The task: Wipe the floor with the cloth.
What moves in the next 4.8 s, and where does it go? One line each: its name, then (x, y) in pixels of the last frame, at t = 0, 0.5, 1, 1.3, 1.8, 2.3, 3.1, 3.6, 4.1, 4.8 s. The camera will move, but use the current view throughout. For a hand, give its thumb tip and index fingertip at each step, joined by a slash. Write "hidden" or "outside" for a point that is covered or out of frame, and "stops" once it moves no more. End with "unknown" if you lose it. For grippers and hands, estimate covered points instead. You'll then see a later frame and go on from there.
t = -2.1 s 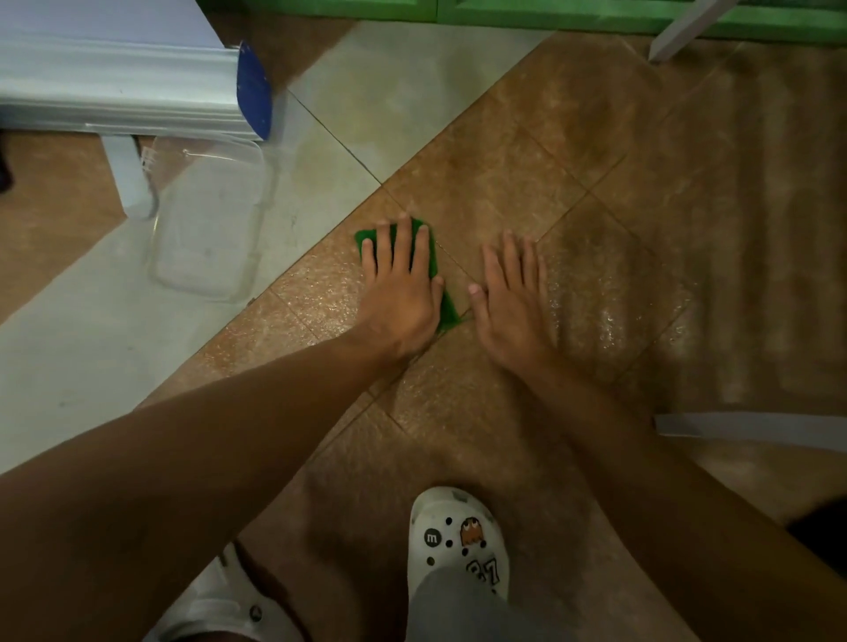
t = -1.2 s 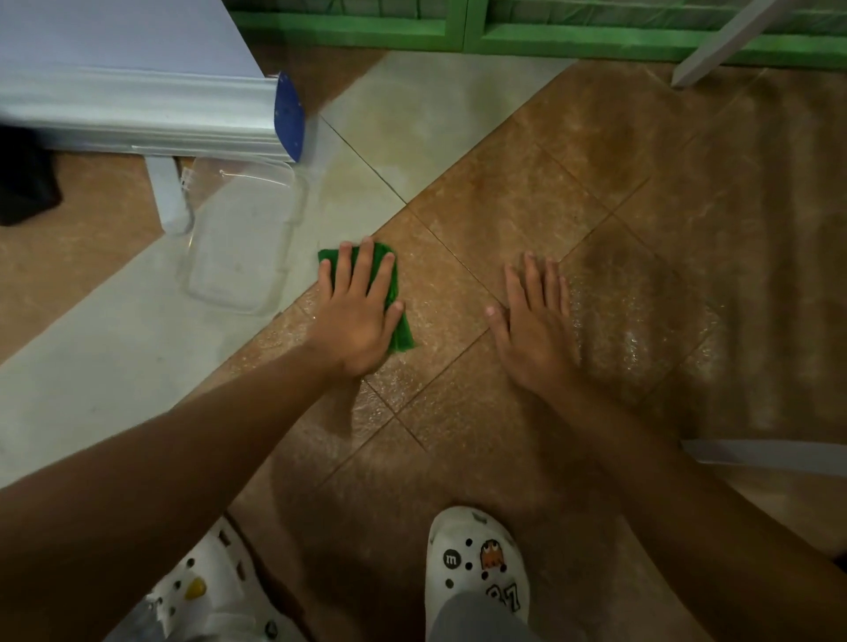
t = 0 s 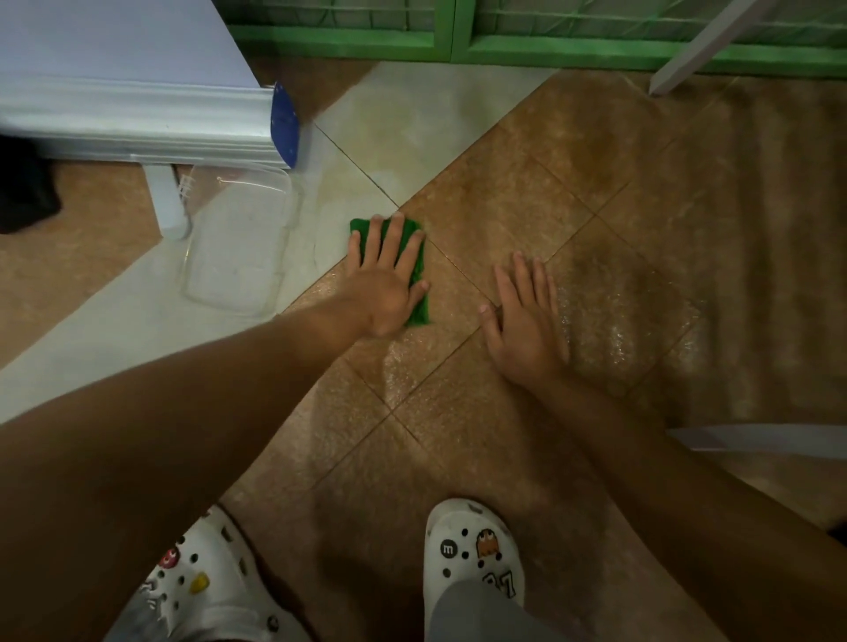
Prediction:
green cloth: (389, 271) (414, 332) (416, 311) (414, 316) (421, 310) (453, 313) (538, 321) (572, 234) (564, 314) (595, 222)
left hand: (426, 277)/(415, 227) (454, 341)/(445, 289) (398, 330)/(392, 270) (367, 330)/(362, 287) (366, 312)/(363, 265) (371, 325)/(365, 279) (444, 299)/(447, 241) (468, 300)/(463, 236) (465, 305)/(462, 238) (495, 298)/(486, 229)
right hand: (487, 301)/(503, 264) (487, 303)/(502, 265) (478, 318)/(480, 274) (478, 364)/(479, 319) (408, 336)/(404, 290) (440, 342)/(435, 303) (504, 311)/(515, 274) (544, 218)/(555, 188) (533, 304)/(550, 270) (571, 208)/(584, 178)

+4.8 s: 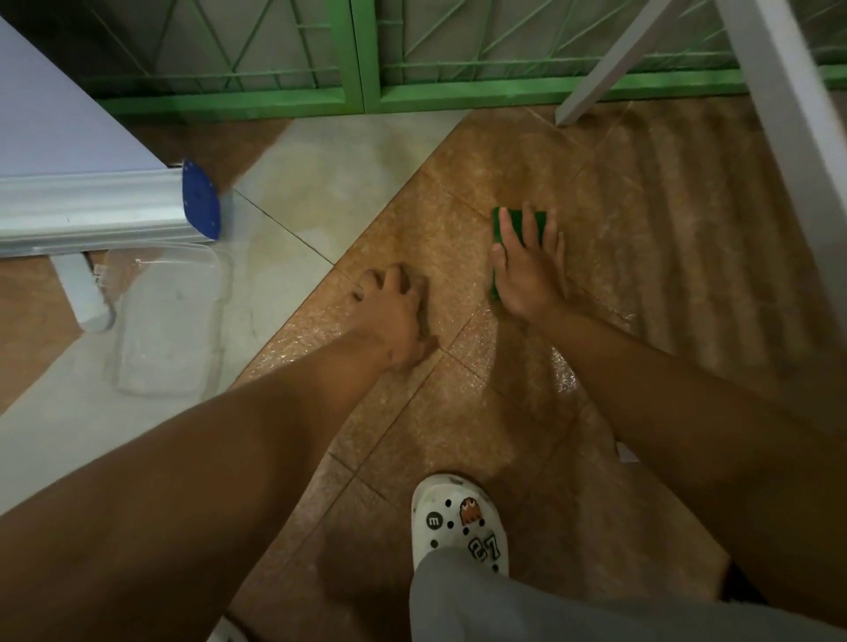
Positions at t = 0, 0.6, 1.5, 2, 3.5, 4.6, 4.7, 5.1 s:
green cloth: (524, 255) (524, 275) (525, 265) (518, 348) (536, 192) (538, 173) (528, 171) (502, 240)
left hand: (440, 344)/(423, 276) (443, 343)/(423, 274) (438, 344)/(422, 275) (434, 344)/(420, 276) (409, 346)/(386, 273) (404, 340)/(386, 274) stops
right hand: (500, 244)/(509, 213) (500, 266)/(505, 235) (502, 254)/(511, 222) (493, 339)/(506, 305) (516, 183)/(530, 156) (515, 158)/(536, 133) (504, 158)/(524, 130) (476, 237)/(487, 202)

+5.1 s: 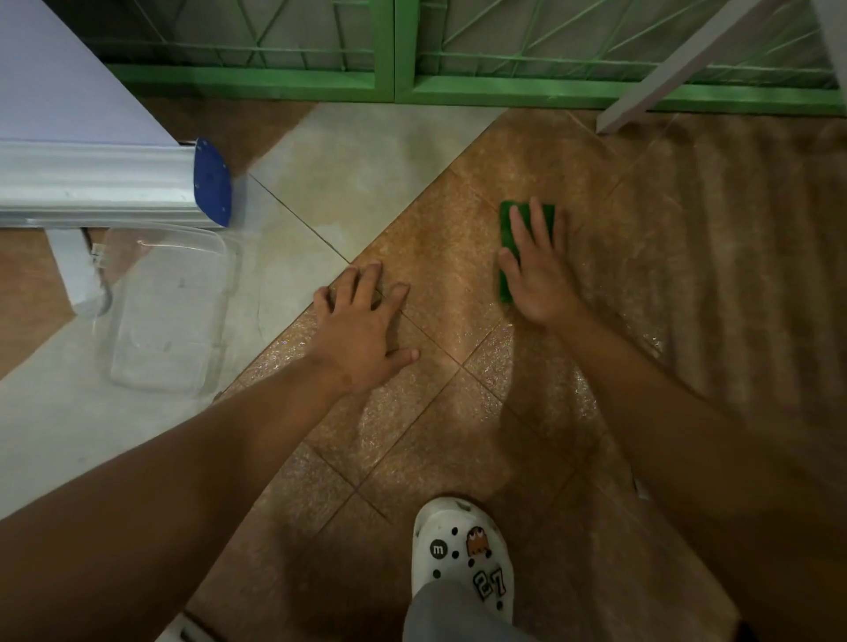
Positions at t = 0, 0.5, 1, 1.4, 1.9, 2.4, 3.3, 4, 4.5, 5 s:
green cloth: (531, 252) (553, 191) (503, 340) (520, 220) (484, 349) (509, 207) (448, 241) (421, 253) (438, 349) (411, 254)
left hand: (419, 350)/(404, 279) (419, 350)/(404, 277) (420, 350)/(404, 277) (419, 349)/(404, 278) (418, 350)/(403, 278) (415, 345)/(401, 278) (377, 358)/(357, 299) stops
right hand: (503, 247)/(517, 210) (533, 180)/(547, 151) (472, 338)/(487, 299) (497, 213)/(508, 181) (459, 346)/(466, 306) (484, 198)/(495, 165) (422, 238)/(429, 201) (399, 252)/(397, 214) (413, 360)/(410, 317) (389, 255)/(388, 214)

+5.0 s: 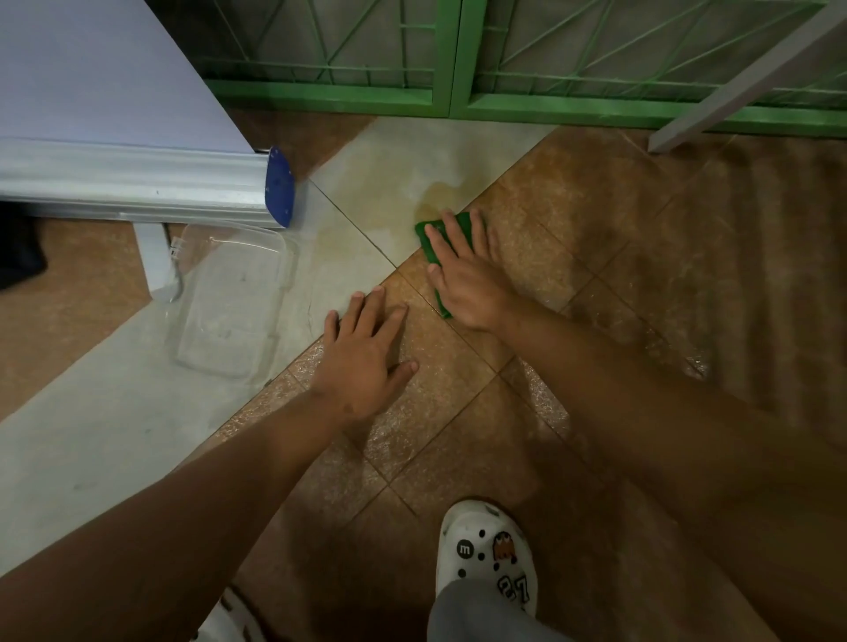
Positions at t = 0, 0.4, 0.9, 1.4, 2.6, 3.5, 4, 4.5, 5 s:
green cloth: (455, 262) (482, 344) (539, 232) (500, 364) (544, 204) (598, 207) (491, 269) (561, 232) (461, 346)
left hand: (416, 359)/(400, 301) (417, 360)/(400, 303) (415, 359)/(400, 303) (416, 359)/(400, 302) (416, 358)/(401, 302) (419, 338)/(403, 282) (418, 338)/(404, 283) (417, 341)/(402, 284) (384, 371)/(365, 329)
right hand: (434, 262)/(435, 223) (456, 350)/(458, 310) (516, 225)/(526, 192) (478, 373)/(468, 337) (520, 199)/(529, 166) (579, 197)/(602, 171) (465, 265)/(471, 229) (538, 224)/(558, 193) (438, 357)/(434, 319)

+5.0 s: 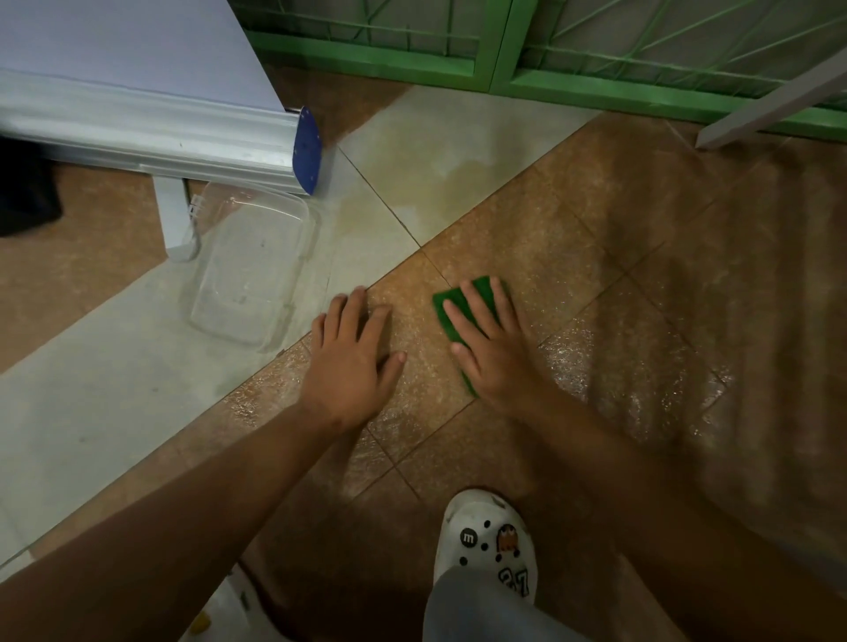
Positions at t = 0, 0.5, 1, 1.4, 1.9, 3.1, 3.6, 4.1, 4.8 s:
green cloth: (480, 334) (512, 268) (468, 361) (563, 359) (413, 287) (387, 287) (374, 228) (374, 264) (379, 280)
left hand: (400, 352)/(384, 308) (392, 363)/(366, 314) (384, 372)/(362, 316) (384, 372)/(364, 317) (380, 382)/(359, 317) (420, 310)/(389, 258) (403, 245)/(386, 193) (404, 284)/(388, 232) (407, 301)/(390, 252)
right hand: (456, 343)/(454, 304) (485, 260)/(500, 223) (445, 368)/(443, 328) (537, 353)/(554, 318) (384, 291)/(381, 249) (453, 309)/(463, 265) (447, 313)/(461, 263) stops

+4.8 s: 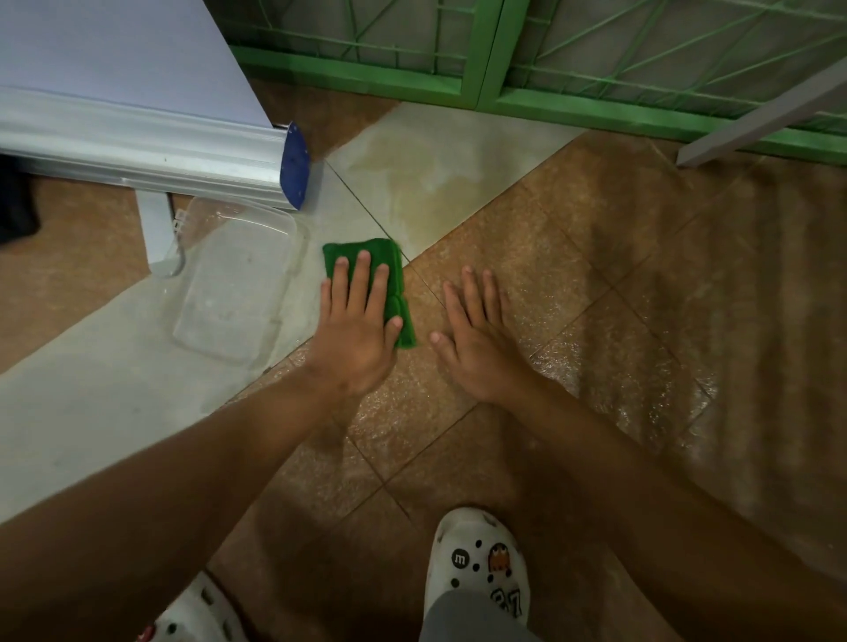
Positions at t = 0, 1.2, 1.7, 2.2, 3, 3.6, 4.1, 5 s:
green cloth: (368, 295) (380, 258) (375, 346) (444, 287) (464, 224) (478, 275) (478, 311) (495, 300)
left hand: (397, 316)/(378, 267) (407, 279)/(393, 228) (404, 368)/(387, 319) (459, 319)/(464, 259) (394, 292)/(388, 250) (407, 300)/(389, 247) stops
right hand: (436, 329)/(450, 277) (436, 331)/(451, 283) (440, 328)/(451, 281) (507, 282)/(512, 254) (437, 235)/(447, 194) (452, 294)/(460, 255) (451, 333)/(458, 291) (471, 324)/(472, 281)

